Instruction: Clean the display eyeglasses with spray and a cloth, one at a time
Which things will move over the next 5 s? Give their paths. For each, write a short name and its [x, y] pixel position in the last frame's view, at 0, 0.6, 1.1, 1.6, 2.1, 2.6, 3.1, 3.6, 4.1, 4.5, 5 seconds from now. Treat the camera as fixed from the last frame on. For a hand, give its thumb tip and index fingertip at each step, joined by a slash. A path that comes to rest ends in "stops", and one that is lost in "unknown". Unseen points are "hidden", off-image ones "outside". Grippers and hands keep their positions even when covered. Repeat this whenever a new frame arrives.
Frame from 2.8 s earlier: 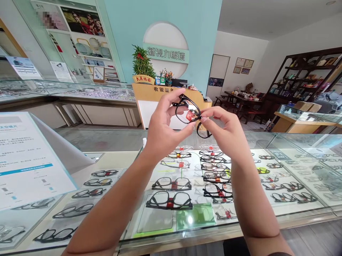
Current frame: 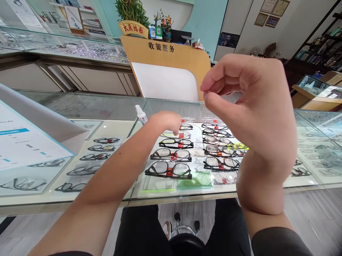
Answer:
clear-framed eyeglasses with red tag: [179, 135] [178, 135] [192, 116] hidden hidden hidden hidden hidden hidden outside hidden
left hand: [175, 138]/[175, 135] [176, 139]/[176, 133] [187, 121]/[184, 119] [193, 56]/[179, 69] [199, 61]/[186, 66] [203, 55]/[192, 63] [206, 54]/[194, 64] [203, 56]/[195, 62] [200, 53]/[190, 62] [183, 46]/[179, 58] [178, 48]/[175, 59]
right hand: [209, 97]/[206, 100] [206, 95]/[202, 99] [214, 92]/[204, 91] [198, 75]/[199, 86] [195, 75]/[200, 89] [199, 79]/[201, 88] [195, 72]/[207, 82] [193, 67]/[204, 76] [194, 62]/[203, 74] [243, 53]/[238, 45] [255, 48]/[252, 35]

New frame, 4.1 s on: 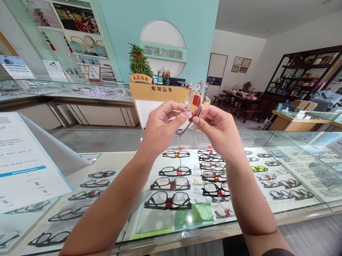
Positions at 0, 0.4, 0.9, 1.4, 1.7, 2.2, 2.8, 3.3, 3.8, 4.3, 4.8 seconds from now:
clear-framed eyeglasses with red tag: [193, 105] [192, 99] [192, 98] [194, 99] [195, 99] [157, 74] [198, 99] [206, 124] [212, 131] [194, 136] [184, 140]
small white spray bottle: [145, 141] [145, 141] [145, 141] [145, 141] [145, 141] [145, 141] [145, 141] [145, 141] [146, 152] [154, 153] [159, 159]
left hand: [192, 112]/[186, 114] [183, 108]/[180, 112] [179, 108]/[177, 113] [182, 110]/[181, 112] [183, 110]/[180, 112] [155, 93]/[155, 100] [196, 119]/[185, 119] [152, 131]/[151, 126] [154, 152]/[149, 147] [155, 134]/[160, 146] [160, 136]/[169, 153]
right hand: [189, 117]/[195, 121] [217, 108]/[213, 104] [222, 106]/[218, 102] [192, 118]/[191, 91] [189, 119]/[193, 99] [191, 124]/[195, 130] [182, 132]/[176, 115] [193, 141]/[191, 129] [205, 137]/[201, 134] [187, 147]/[182, 145] [182, 150]/[174, 152]

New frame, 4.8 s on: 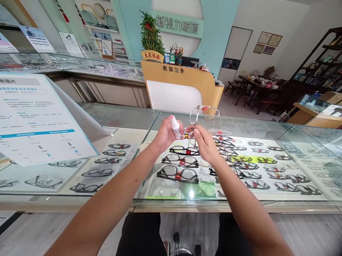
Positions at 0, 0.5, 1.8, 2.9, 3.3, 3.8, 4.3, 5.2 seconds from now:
clear-framed eyeglasses with red tag: [197, 119] [189, 124] [201, 122] [200, 124] [199, 124] [196, 124] [201, 122] [199, 124]
small white spray bottle: [176, 128] [178, 130] [155, 122] stops
beige cleaning cloth: [144, 147] [144, 147] [144, 147] [155, 143] [162, 141] [170, 136] [178, 136] [170, 127]
left hand: [173, 111]/[180, 131] [180, 117]/[181, 132] [163, 125]/[160, 122] unknown
right hand: [194, 129]/[186, 131] [190, 132]/[181, 138] [202, 124]/[191, 126] [200, 125]/[190, 127] [198, 125]/[189, 128] [197, 126]/[185, 129] [202, 124]/[191, 126] [197, 127]/[187, 131]

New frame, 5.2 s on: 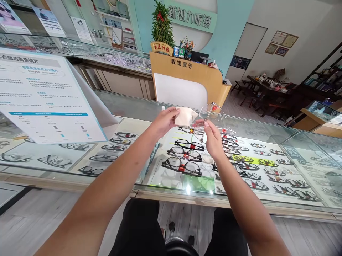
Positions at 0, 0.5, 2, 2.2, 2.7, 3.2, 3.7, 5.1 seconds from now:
clear-framed eyeglasses with red tag: [207, 119] [203, 122] [199, 123] [199, 124] [196, 124] stops
beige cleaning cloth: [185, 117] [188, 114] [187, 113] [196, 115] [190, 119] stops
left hand: [184, 111]/[178, 113] [182, 112]/[179, 112] [189, 112]/[181, 113] [193, 115]/[188, 120] [194, 117]/[189, 122] [194, 119]/[188, 124] [192, 120]/[190, 119] [195, 124]/[193, 116]
right hand: [205, 122]/[194, 125] [201, 122]/[191, 127] [196, 125]/[187, 130] [196, 125]/[186, 132] [192, 129]/[184, 134] [190, 130]/[184, 136] [191, 130]/[186, 136] [193, 128]/[190, 136]

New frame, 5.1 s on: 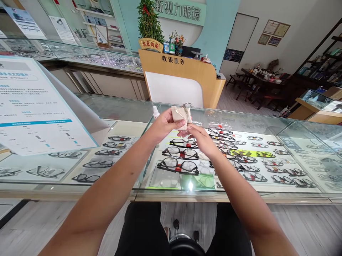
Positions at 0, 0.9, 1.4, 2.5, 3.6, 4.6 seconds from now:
left hand: [188, 122]/[186, 114] [189, 117]/[189, 116] [191, 120]/[187, 120] [191, 123]/[189, 118] [185, 111]/[185, 120] [182, 110]/[186, 119]

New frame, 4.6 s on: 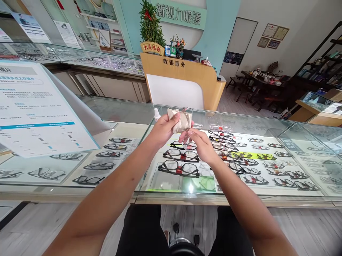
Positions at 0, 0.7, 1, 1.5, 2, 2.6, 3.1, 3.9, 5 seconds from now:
clear-framed eyeglasses with red tag: [186, 125] [185, 126] [192, 122] [202, 116] [199, 118] [204, 121] [205, 120] [202, 121] [203, 118]
beige cleaning cloth: [180, 120] [178, 120] [183, 123] [189, 128] [190, 132] [193, 130] [194, 133] [189, 131] [193, 132]
right hand: [187, 130]/[181, 142] [185, 131]/[177, 143] [195, 124]/[187, 134] [204, 120]/[193, 125] [197, 122]/[185, 124] [190, 127]/[189, 120] [195, 125]/[188, 120] [199, 121]/[187, 138] [203, 117]/[188, 121]

